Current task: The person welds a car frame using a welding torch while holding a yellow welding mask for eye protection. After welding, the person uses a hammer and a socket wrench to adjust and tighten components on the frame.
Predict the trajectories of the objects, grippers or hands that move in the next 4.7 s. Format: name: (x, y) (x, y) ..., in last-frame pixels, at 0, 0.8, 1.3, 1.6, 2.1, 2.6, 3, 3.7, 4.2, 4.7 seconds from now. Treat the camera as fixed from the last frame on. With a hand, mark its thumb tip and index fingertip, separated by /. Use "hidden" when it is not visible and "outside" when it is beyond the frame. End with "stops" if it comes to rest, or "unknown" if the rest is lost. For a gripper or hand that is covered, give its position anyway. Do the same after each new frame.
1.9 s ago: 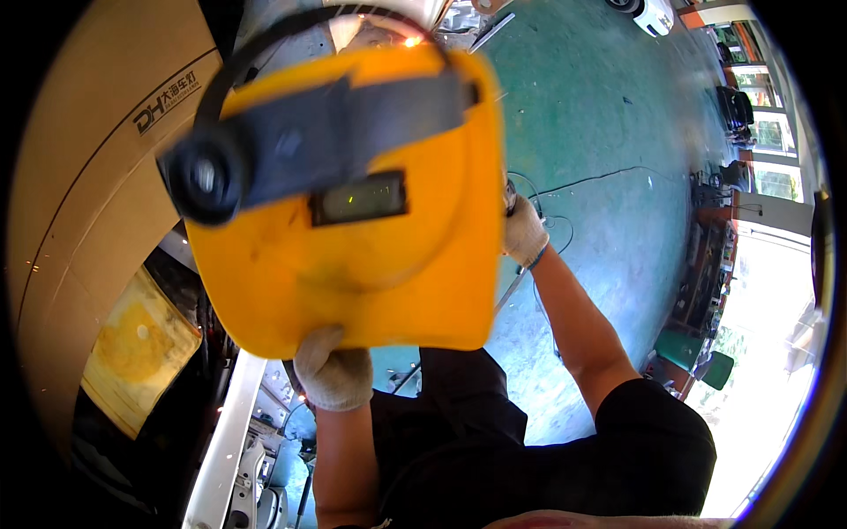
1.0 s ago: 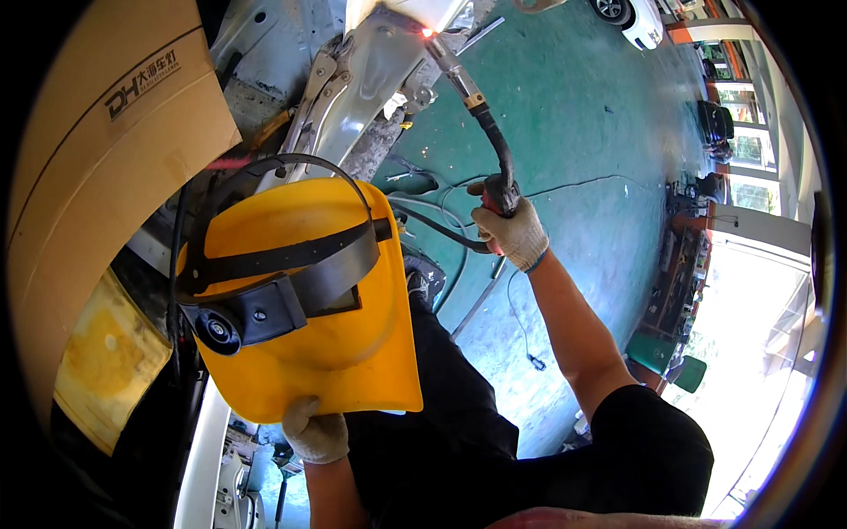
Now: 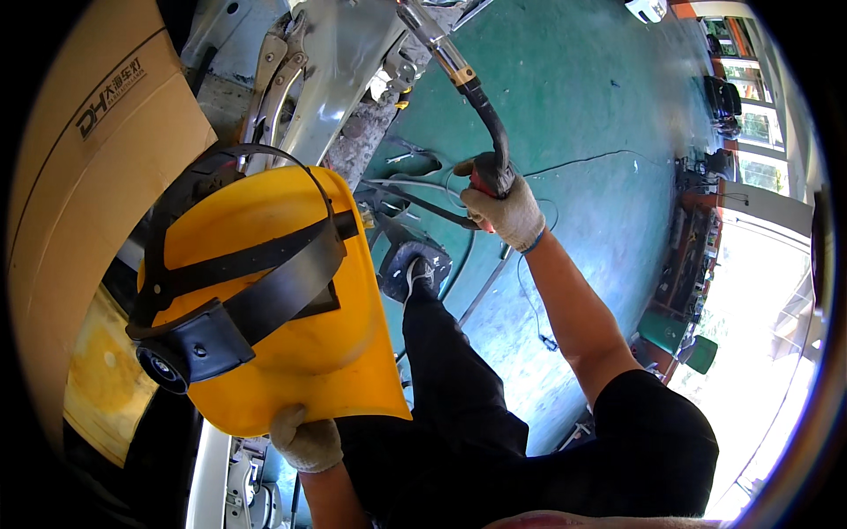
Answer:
yellow welding mask: (271, 302) (371, 234) (278, 298) (302, 397) (321, 334) (376, 197) (332, 261) (328, 363) (327, 354) (327, 341)
welding torch: (496, 130) (480, 120) (469, 114) (466, 132) (471, 125) (478, 118) (484, 112) (501, 98) (519, 83) (541, 61)
left hand: (296, 411)/(282, 369) (315, 369)/(296, 318) (329, 412)/(300, 362) (359, 471)/(328, 435) (384, 424)/(351, 387) (404, 327)/(367, 277) (381, 358)/(347, 317) (381, 414)/(363, 387) (379, 410)/(362, 382) (380, 409)/(359, 378)
right hand: (467, 196)/(459, 177) (477, 161)/(461, 152) (461, 182)/(449, 157) (454, 172)/(443, 157) (463, 178)/(459, 168) (462, 174)/(458, 164) (465, 181)/(458, 162) (482, 168)/(476, 149) (501, 159)/(493, 139) (546, 133)/(535, 118)

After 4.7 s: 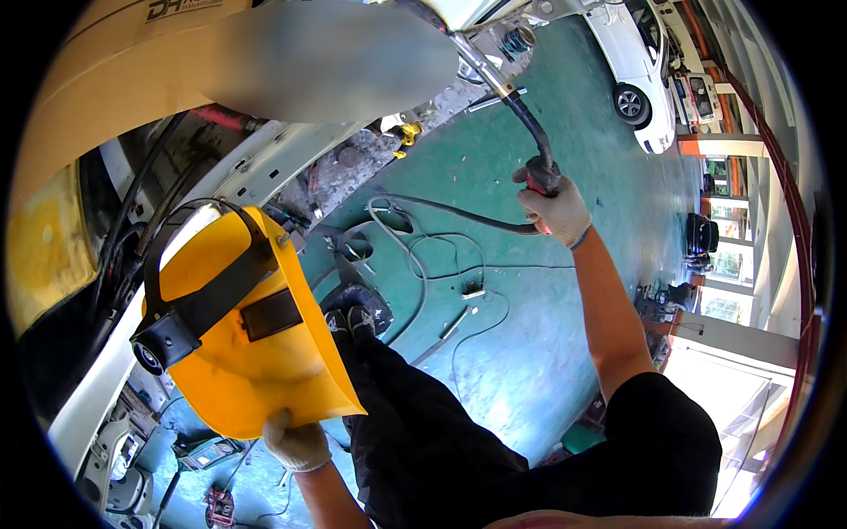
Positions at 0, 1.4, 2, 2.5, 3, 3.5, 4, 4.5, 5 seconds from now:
yellow welding mask: (251, 324) (262, 330) (397, 155) (278, 344) (277, 342) (280, 320) (280, 317) (373, 180) (258, 255)
welding torch: (539, 134) (546, 124) (537, 138) (530, 150) (513, 144) (513, 144) (507, 142) (502, 144) (497, 145)
left hand: (280, 414)/(269, 376) (294, 414)/(284, 380) (359, 301)/(342, 244) (308, 419)/(297, 386) (307, 421)/(298, 385) (304, 413)/(296, 375) (303, 414)/(294, 372) (342, 338)/(321, 285) (288, 367)/(272, 321)
right hand: (524, 197)/(517, 183) (540, 191)/(533, 176) (532, 193)/(529, 184) (513, 219)/(506, 197) (486, 213)/(483, 199) (488, 217)/(486, 202) (478, 215)/(478, 204) (477, 209)/(476, 197) (472, 214)/(471, 204)

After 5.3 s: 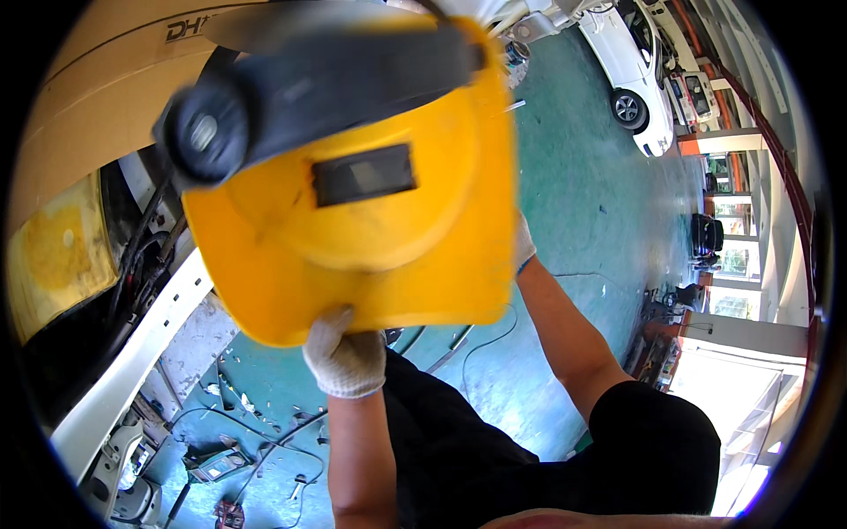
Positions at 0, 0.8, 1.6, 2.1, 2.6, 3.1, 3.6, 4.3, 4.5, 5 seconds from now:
yellow welding mask: (355, 185) (255, 289) (270, 292) (354, 315) (175, 191) (221, 148) (190, 168) (399, 133) (398, 129) (240, 145)
welding torch: (492, 156) (488, 157) (492, 148) (491, 141) (510, 142) (552, 143) (552, 147) (559, 256) (558, 294) (542, 151)
left hand: (342, 314)/(326, 268) (290, 378)/(281, 344) (309, 390)/(287, 350) (352, 400)/(334, 367) (188, 331)/(171, 278) (218, 245)/(215, 208) (195, 261)/(197, 227) (328, 236)/(310, 191) (331, 232)/(312, 188) (256, 244)/(246, 205)
right hand: (472, 215)/(473, 207) (465, 221)/(463, 205) (481, 220)/(477, 208) (481, 217)/(478, 207) (504, 213)/(504, 214) (537, 224)/(534, 223) (531, 232)/(534, 236) (535, 224)/(538, 228) (531, 228)/(529, 231) (520, 233)/(523, 233)

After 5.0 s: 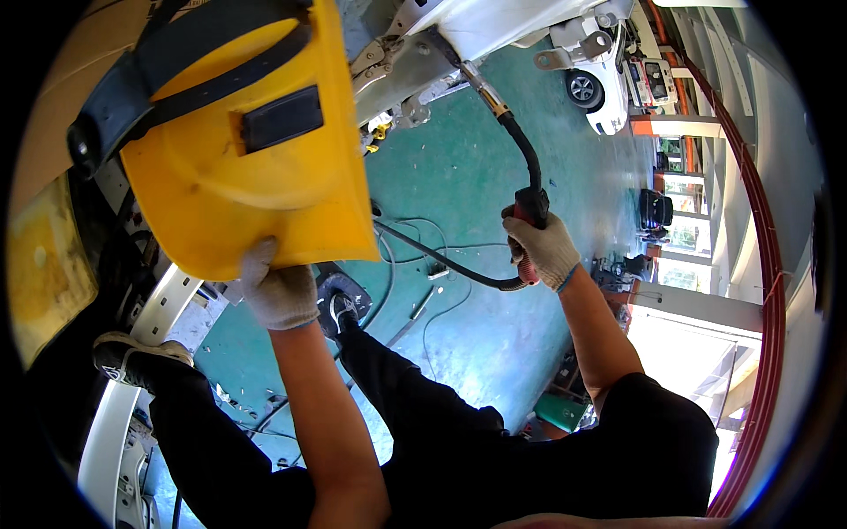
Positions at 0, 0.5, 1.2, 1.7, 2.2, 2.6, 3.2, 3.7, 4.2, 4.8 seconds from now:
yellow welding mask: (245, 139) (412, 122) (274, 122) (430, 143) (362, 145) (222, 143) (242, 145) (410, 129) (285, 130) (282, 137)
welding torch: (528, 153) (529, 256) (519, 147) (528, 236) (527, 226) (524, 157) (528, 148) (530, 267) (528, 147) (528, 148)
left hand: (271, 244)/(249, 202) (358, 227)/(335, 180) (285, 238)/(261, 186) (384, 201)/(369, 167) (325, 237)/(307, 198) (252, 252)/(233, 212) (262, 252)/(236, 210) (354, 233)/(329, 186) (286, 242)/(257, 196) (287, 250)/(264, 203)
right hand: (507, 223)/(507, 222) (507, 222)/(509, 223) (501, 219)/(503, 223) (521, 197)/(519, 206) (506, 223)/(508, 232) (503, 228)/(500, 226) (505, 220)/(504, 220) (507, 219)/(510, 222) (510, 220)/(508, 216) (509, 220)/(512, 222)

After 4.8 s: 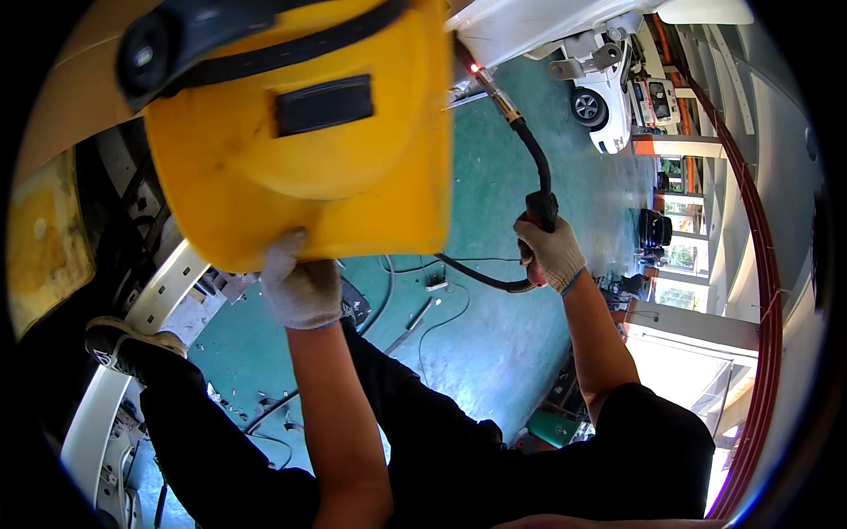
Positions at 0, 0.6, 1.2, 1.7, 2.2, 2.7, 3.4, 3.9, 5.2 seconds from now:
yellow welding mask: (302, 126) (288, 117) (251, 135) (281, 127) (470, 134) (285, 125) (286, 130) (462, 135) (271, 138)
left hand: (299, 239)/(278, 191) (296, 232)/(270, 184) (257, 237)/(242, 200) (277, 234)/(256, 192) (396, 220)/(369, 163) (278, 233)/(259, 191) (279, 234)/(256, 193) (390, 226)/(368, 179) (265, 243)/(246, 203)
right hand: (518, 226)/(520, 228) (521, 224)/(520, 222) (527, 224)/(528, 225) (529, 224)/(529, 225) (529, 221)/(530, 217) (526, 224)/(527, 222) (528, 225)/(528, 228) (524, 222)/(529, 214) (536, 223)/(536, 223)

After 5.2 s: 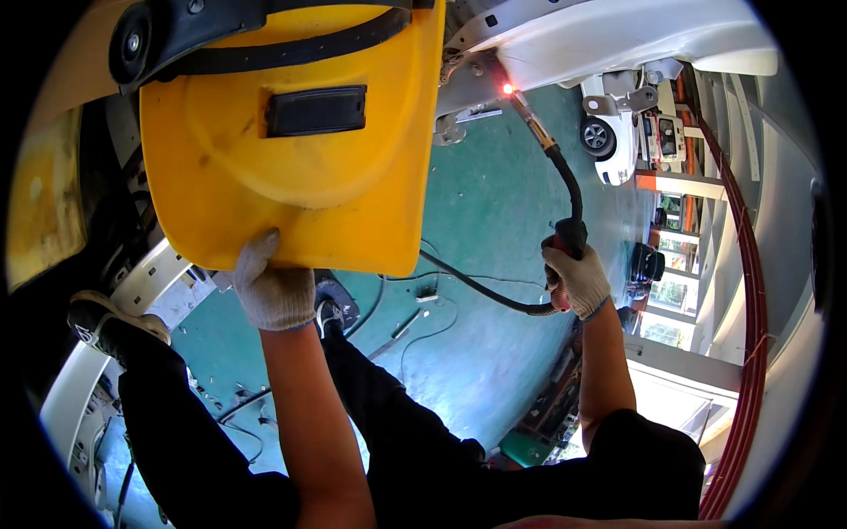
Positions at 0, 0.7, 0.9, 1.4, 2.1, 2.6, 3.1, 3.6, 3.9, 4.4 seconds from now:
yellow welding mask: (291, 130) (497, 165) (446, 144) (266, 127) (356, 139) (502, 168) (242, 135) (244, 235) (228, 220) (240, 112)
welding torch: (570, 183) (561, 270) (557, 293) (569, 185) (570, 183) (567, 184) (564, 184) (558, 184) (552, 178) (553, 189)
left hand: (271, 240)/(255, 194) (408, 243)/(390, 189) (370, 239)/(351, 189) (268, 242)/(251, 196) (307, 239)/(293, 194) (408, 242)/(392, 186) (221, 246)/(232, 208) (249, 332)/(249, 297) (245, 337)/(241, 292) (235, 239)/(236, 198)

